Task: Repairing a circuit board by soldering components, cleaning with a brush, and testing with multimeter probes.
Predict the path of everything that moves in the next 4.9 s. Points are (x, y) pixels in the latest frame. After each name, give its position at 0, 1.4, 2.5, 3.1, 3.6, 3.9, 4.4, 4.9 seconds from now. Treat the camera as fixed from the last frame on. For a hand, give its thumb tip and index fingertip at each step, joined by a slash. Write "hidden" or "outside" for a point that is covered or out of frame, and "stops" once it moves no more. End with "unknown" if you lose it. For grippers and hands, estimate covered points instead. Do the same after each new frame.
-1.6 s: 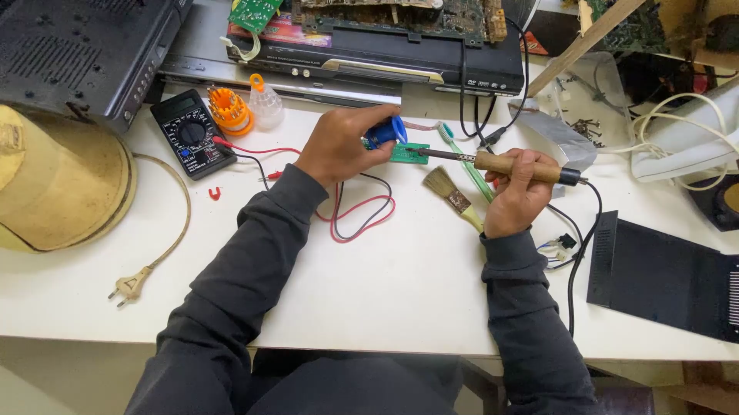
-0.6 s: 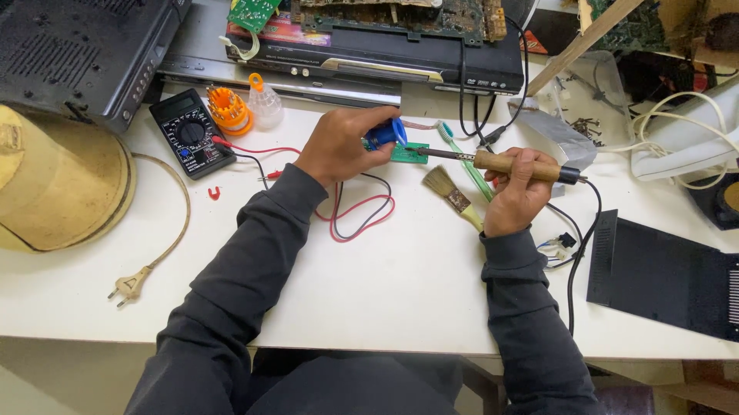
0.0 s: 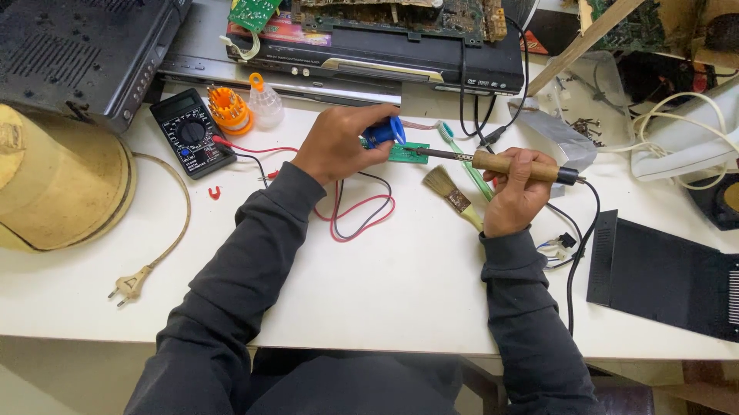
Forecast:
blue solder wire spool: (382, 133) (383, 132) (365, 90) (351, 129) (354, 124) (355, 125) (364, 127) (367, 127)
wooden-handled soldering iron: (502, 165) (501, 165) (524, 166) (522, 158) (519, 159) (519, 162) (490, 165) (486, 164)
left hand: (391, 145)/(397, 109) (389, 145)/(396, 109) (371, 106)/(366, 63) (351, 141)/(364, 103) (353, 139)/(363, 102) (354, 139)/(363, 104) (364, 143)/(371, 108) (367, 142)/(375, 107)
right hand: (530, 153)/(523, 153) (528, 153)/(520, 153) (561, 162)/(548, 162) (534, 150)/(545, 153) (545, 151)/(540, 152) (552, 152)/(544, 154) (516, 150)/(502, 156) (512, 151)/(499, 155)

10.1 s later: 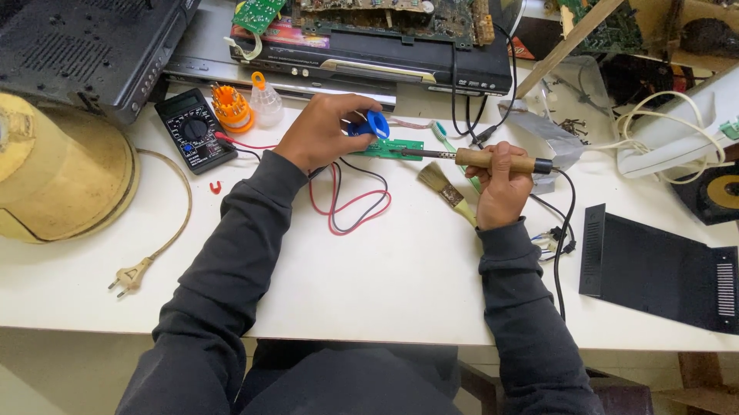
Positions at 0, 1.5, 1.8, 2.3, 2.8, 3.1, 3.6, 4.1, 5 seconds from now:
blue solder wire spool: (371, 126) (362, 126) (362, 126) (364, 127) (364, 127) (365, 126) (365, 125) (360, 118) (386, 138)
wooden-handled soldering iron: (482, 159) (481, 159) (482, 159) (483, 160) (483, 160) (483, 159) (484, 159) (510, 155) (547, 164)
left hand: (373, 139)/(380, 109) (361, 141)/(371, 108) (361, 140)/(371, 108) (362, 141)/(374, 109) (364, 141)/(374, 109) (363, 140)/(373, 108) (364, 141)/(374, 107) (362, 132)/(368, 98) (385, 148)/(395, 121)
right hand: (505, 145)/(496, 150) (505, 146)/(494, 151) (507, 146)/(496, 151) (509, 146)/(498, 152) (509, 145)/(497, 151) (508, 146)/(497, 151) (509, 145)/(498, 151) (544, 144)/(531, 149) (573, 155)/(562, 159)

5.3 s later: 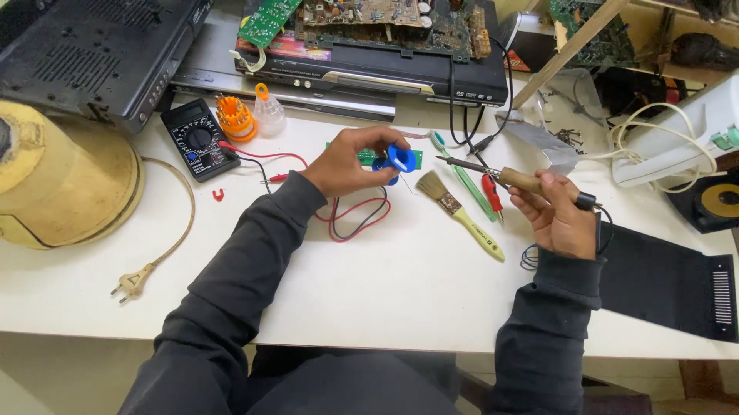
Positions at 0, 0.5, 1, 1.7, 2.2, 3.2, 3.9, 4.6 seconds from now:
blue solder wire spool: (397, 161) (397, 190) (396, 205) (398, 216) (391, 214) (401, 208) stops
wooden-handled soldering iron: (522, 181) (512, 180) (509, 180) (506, 176) (502, 179) (496, 189) (497, 206) (488, 197)
left hand: (395, 172)/(407, 142) (394, 201)/(408, 170) (390, 218)/(413, 185) (389, 220)/(417, 194) (382, 212)/(409, 191) (392, 207)/(417, 181) (401, 207)/(419, 177) (398, 208)/(418, 181)
right hand: (549, 174)/(541, 172) (533, 183)/(535, 173) (522, 191)/(526, 176) (529, 181)/(531, 171) (528, 188)/(525, 179) (527, 199)/(519, 191) (517, 226)/(504, 218) (504, 200)/(515, 182)

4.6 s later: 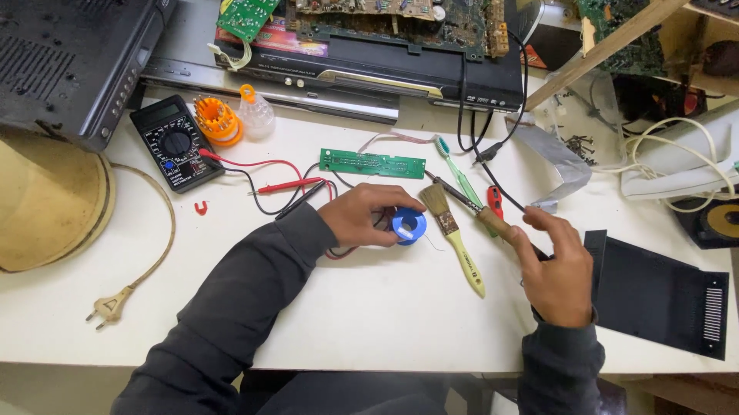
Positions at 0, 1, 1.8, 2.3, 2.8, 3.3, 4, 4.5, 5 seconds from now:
wooden-handled soldering iron: (497, 224) (474, 243) (483, 250) stops
left hand: (400, 236)/(424, 207) (405, 238)/(428, 208) (301, 171)/(308, 149) (220, 140)/(207, 125) (220, 138)/(205, 129) (304, 197)/(308, 177) (297, 179)/(296, 167) (283, 187)/(253, 190) (217, 132)/(202, 131)
right hand: (515, 231)/(527, 212) (475, 262)/(488, 256) (488, 223)/(494, 213) (484, 221)/(491, 217) (488, 224)/(490, 217) (502, 222)/(511, 206) (501, 229)/(509, 208) (433, 292)/(429, 270) (456, 255)/(452, 238)

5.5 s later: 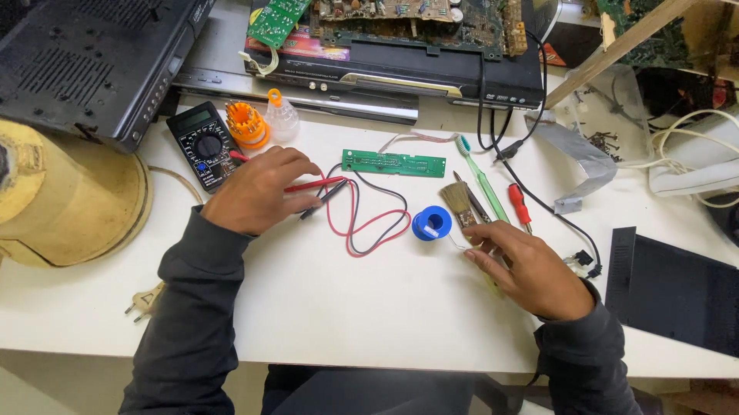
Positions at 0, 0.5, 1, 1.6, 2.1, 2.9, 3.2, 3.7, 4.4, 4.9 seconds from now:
blue solder wire spool: (432, 224) (432, 224) (388, 279) stops
wooden-handled soldering iron: (483, 214) (483, 214) (483, 214) (483, 214) (483, 214) (544, 248) stops
red multimeter probe: (309, 184) (326, 189) (324, 170) (393, 232) (375, 190) (375, 180) (387, 173) (397, 174) (393, 170) (387, 168)
black multimeter probe: (322, 201) (328, 195) (336, 169) (396, 241) (450, 207) (500, 188) (485, 171) (467, 178) (457, 189) (457, 189)
paintbrush with pale yellow handle: (466, 220) (466, 220) (466, 220) (466, 220) (466, 220) (538, 251) (523, 217) stops
left hand: (312, 198)/(317, 176) (325, 205)/(329, 180) (315, 165)/(322, 161) (393, 245)/(405, 252) (367, 204)/(379, 203) (380, 186)/(388, 171) (397, 177)/(401, 163) (406, 181)/(413, 166) (398, 177)/(405, 163) (392, 173)/(399, 160)
right hand: (470, 255)/(465, 234) (420, 253)/(434, 196) (399, 302)/(381, 262) (394, 248)/(398, 218) (435, 200)/(428, 190) (488, 177)/(490, 164) (484, 167)/(480, 155) (461, 177)/(466, 166) (447, 185)/(452, 182) (446, 186)/(452, 182)

